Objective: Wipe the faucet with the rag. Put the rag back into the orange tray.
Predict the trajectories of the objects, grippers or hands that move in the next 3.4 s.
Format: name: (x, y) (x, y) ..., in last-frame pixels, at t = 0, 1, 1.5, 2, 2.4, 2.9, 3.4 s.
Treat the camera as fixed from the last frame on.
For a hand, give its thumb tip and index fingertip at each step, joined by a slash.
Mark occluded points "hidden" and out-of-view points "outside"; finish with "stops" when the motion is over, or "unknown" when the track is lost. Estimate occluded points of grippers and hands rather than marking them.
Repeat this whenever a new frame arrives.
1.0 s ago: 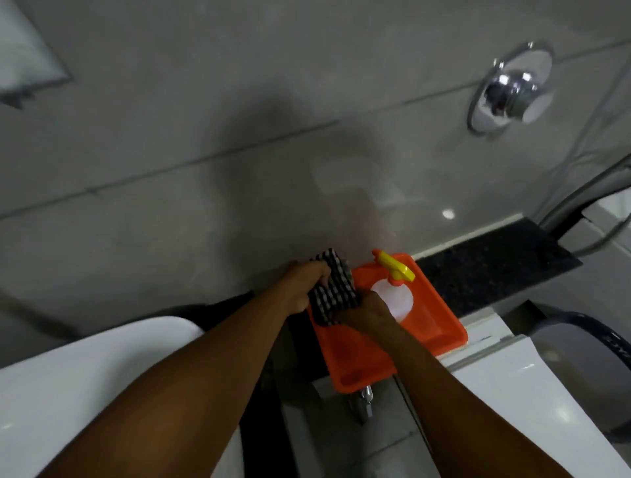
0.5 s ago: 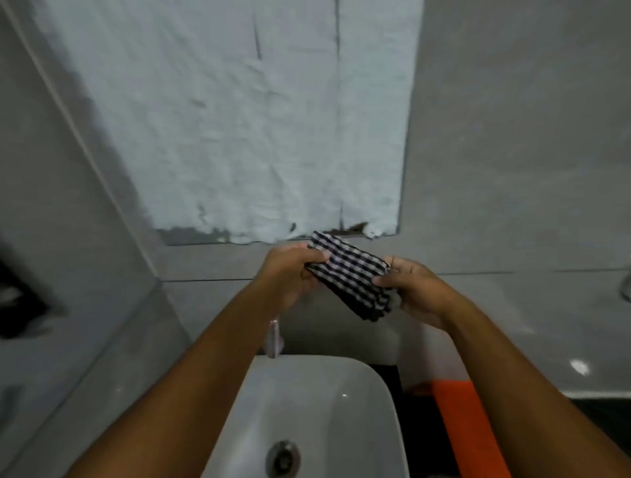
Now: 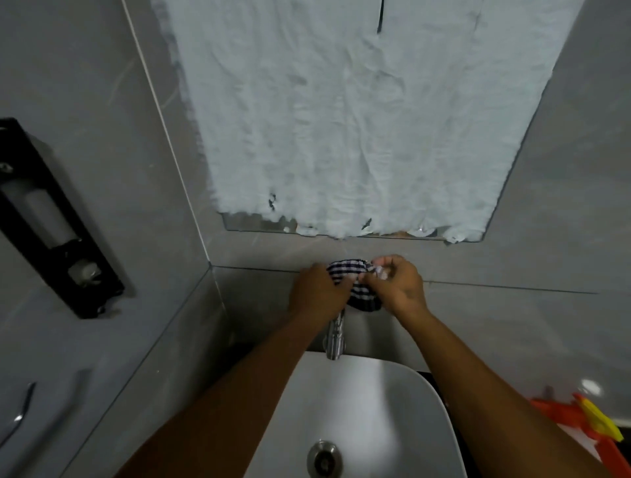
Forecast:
black and white checkered rag: (355, 282) (343, 318) (345, 289) (342, 337) (338, 378) (428, 395) (529, 455)
left hand: (348, 276)/(330, 279) (361, 330)/(346, 322) (368, 287)/(354, 300) (355, 353)/(351, 328) (351, 397)/(340, 372) (399, 383)/(416, 378) (536, 428)/(530, 419)
right hand: (362, 271)/(372, 265) (380, 284)/(386, 255) (381, 284)/(386, 255) (380, 285)/(386, 256) (359, 313)/(371, 291) (444, 404)/(437, 394) (534, 476)/(528, 472)

